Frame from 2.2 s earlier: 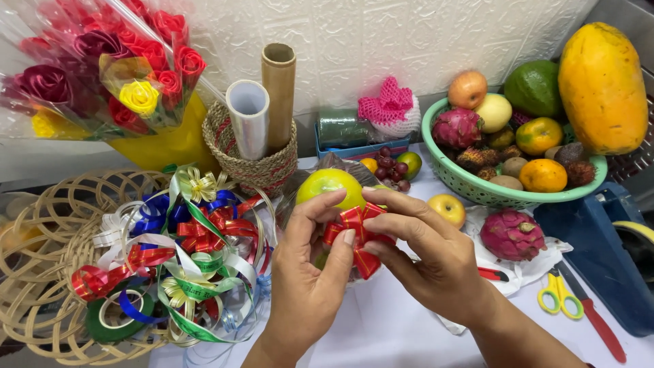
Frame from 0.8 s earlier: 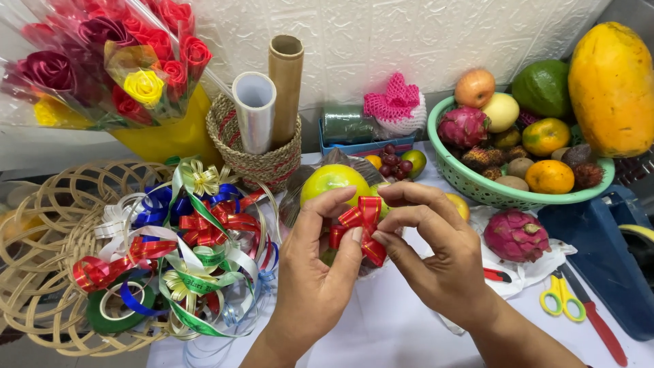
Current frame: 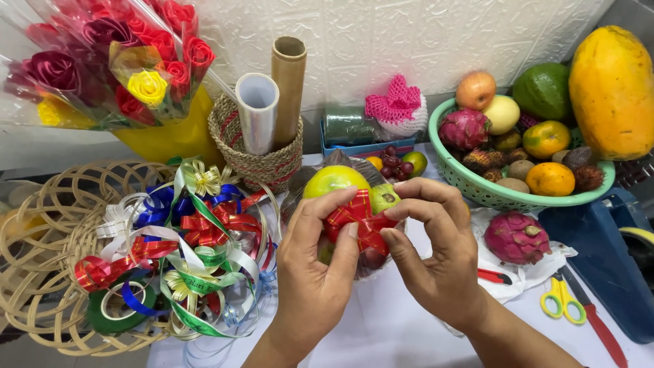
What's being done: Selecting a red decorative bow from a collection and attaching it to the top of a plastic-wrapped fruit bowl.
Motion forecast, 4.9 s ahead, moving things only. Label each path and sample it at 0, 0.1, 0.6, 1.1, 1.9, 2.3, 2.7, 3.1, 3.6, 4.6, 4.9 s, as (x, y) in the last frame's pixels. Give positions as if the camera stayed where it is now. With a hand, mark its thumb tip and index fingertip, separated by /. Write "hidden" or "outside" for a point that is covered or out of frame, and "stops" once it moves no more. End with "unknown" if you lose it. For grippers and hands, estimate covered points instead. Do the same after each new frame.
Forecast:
red ribbon bow with gold stripes: (360, 220) (359, 219) (363, 217) (363, 216) (373, 228) (375, 230) (374, 232) (368, 227) stops
left hand: (350, 226)/(354, 194) (350, 226)/(353, 193) (360, 226)/(361, 201) (363, 226)/(361, 199) (366, 231)/(378, 203) (365, 231)/(374, 202) (361, 235)/(355, 188) (362, 234)/(355, 192) (360, 232)/(356, 194) (365, 233)/(364, 199) (356, 228)/(352, 192)
right hand: (388, 231)/(391, 215) (385, 227)/(390, 212) (386, 223)/(384, 207) (390, 227)/(385, 219) (393, 230)/(389, 221) (396, 231)/(392, 219) (403, 233)/(399, 226) (388, 239)/(390, 227) (382, 239)/(382, 227) (390, 233)/(389, 239) (382, 241)/(389, 226)

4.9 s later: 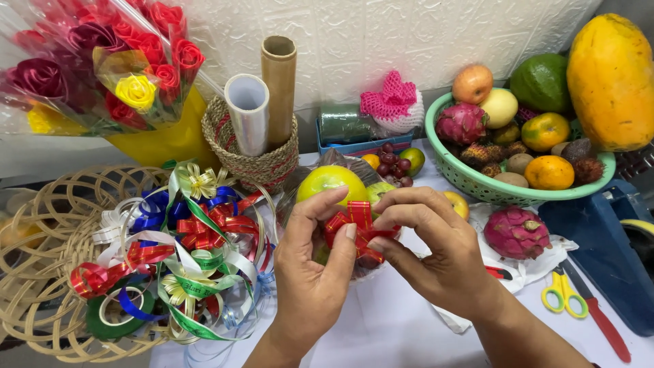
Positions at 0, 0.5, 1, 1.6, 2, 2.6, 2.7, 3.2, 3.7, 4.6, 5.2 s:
red ribbon bow with gold stripes: (358, 227) (372, 232) (368, 229) (362, 226) (361, 226) (363, 232) (362, 233) (357, 235) (338, 223) (376, 217) (367, 224)
left hand: (348, 229)/(343, 193) (363, 232)/(380, 213) (361, 230)/(373, 211) (354, 226)/(361, 204) (359, 229)/(369, 208) (356, 230)/(370, 213) (355, 231)/(368, 215) (347, 230)/(359, 215) (321, 216)/(327, 196) (360, 237)/(349, 188) (359, 237)/(348, 196)
right hand: (374, 242)/(381, 225) (384, 227)/(389, 222) (385, 230)/(386, 234) (378, 235)/(376, 210) (380, 229)/(378, 226) (384, 231)/(379, 237) (383, 236)/(378, 241) (383, 251)/(375, 251) (393, 255)/(390, 260) (392, 221)/(418, 183) (381, 233)/(410, 195)

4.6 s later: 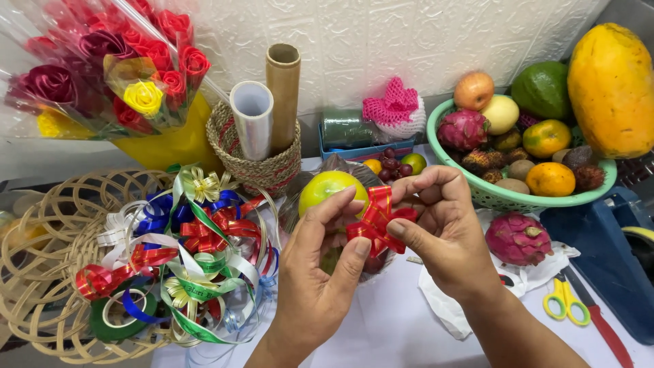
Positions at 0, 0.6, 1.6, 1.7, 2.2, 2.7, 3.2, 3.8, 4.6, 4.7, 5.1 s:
red ribbon bow with gold stripes: (377, 222) (369, 229) (354, 221) (354, 221) (352, 219) (353, 218) (353, 218) (355, 218) (352, 223) stops
left hand: (362, 241)/(351, 194) (361, 242)/(350, 202) (346, 230)/(333, 199) (347, 231)/(334, 199) (349, 231)/(335, 201) (347, 231)/(332, 199) (350, 230)/(334, 200) (354, 233)/(339, 203) (354, 234)/(337, 200) (351, 233)/(337, 200) (347, 235)/(337, 199)
right hand: (393, 226)/(419, 189) (382, 238)/(411, 201) (382, 257)/(384, 259) (378, 253)/(379, 257) (371, 237)/(373, 240) (375, 237)/(375, 240) (375, 234)/(376, 239) (373, 229)/(375, 232) (373, 234)/(375, 231) (371, 237)/(376, 234) (368, 237)/(376, 225)

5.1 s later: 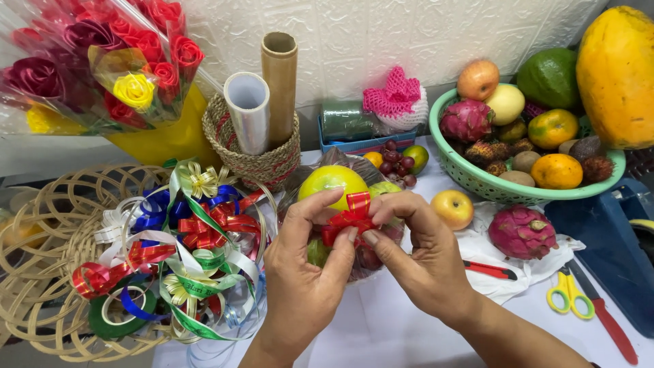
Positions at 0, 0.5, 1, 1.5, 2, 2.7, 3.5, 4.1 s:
red ribbon bow with gold stripes: (352, 220) (361, 222) (378, 211) (383, 209) (377, 214) (368, 220) (378, 223) (370, 222)
left hand: (349, 232)/(338, 195) (352, 236)/(343, 196) (349, 230)/(316, 197) (371, 229)/(366, 220) (361, 231)/(360, 225) (349, 244)/(350, 250) (367, 241)/(333, 198) (365, 245)/(343, 195)
right hand: (370, 233)/(378, 221) (372, 236)/(371, 206) (387, 223)/(393, 194) (388, 227)/(400, 197) (376, 238)/(392, 208) (373, 238)/(382, 207) (386, 240)/(399, 206) (380, 235)/(387, 202)

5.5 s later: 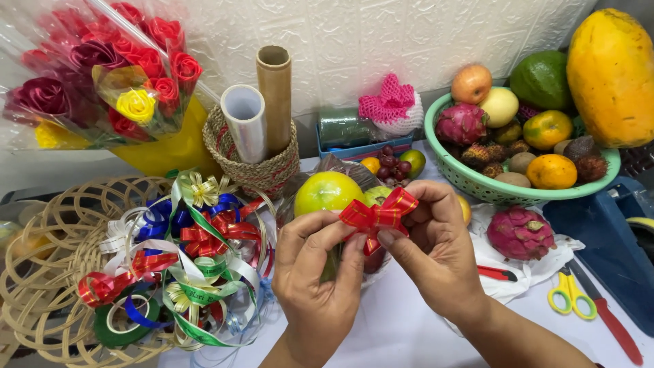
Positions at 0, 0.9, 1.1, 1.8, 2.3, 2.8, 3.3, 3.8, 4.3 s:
red ribbon bow with gold stripes: (377, 217) (373, 212) (371, 218) (370, 215) (376, 219) (393, 244) (378, 245) (377, 238) (354, 217)
left hand: (358, 235)/(351, 221) (350, 233)/(348, 216) (350, 232)/(348, 232) (360, 240)/(344, 209) (371, 252)/(362, 222) (367, 246)/(371, 229) (355, 247)/(358, 227) (344, 246)/(344, 205) (342, 239)/(318, 197)
right hand: (382, 234)/(403, 201) (380, 227)/(389, 190) (372, 239)/(377, 199) (387, 227)/(393, 197) (384, 230)/(389, 195) (381, 247)/(384, 222) (382, 236)/(384, 216) (395, 225)/(393, 231) (389, 227)/(384, 191)

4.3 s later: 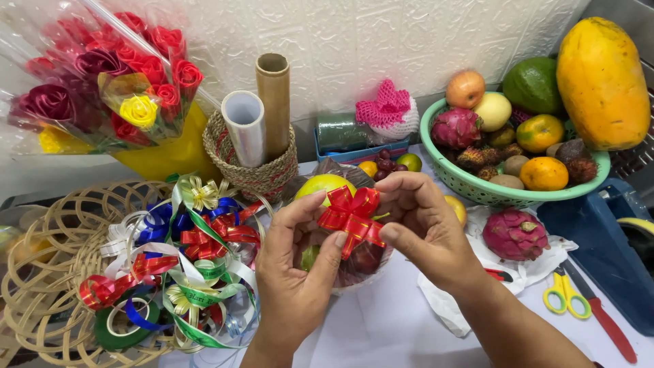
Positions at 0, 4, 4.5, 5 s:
red ribbon bow with gold stripes: (353, 216) (321, 211) (320, 224) (319, 204)
left hand: (341, 237)/(318, 197) (305, 220)/(292, 196) (292, 224)/(310, 207) (301, 239)/(305, 191)

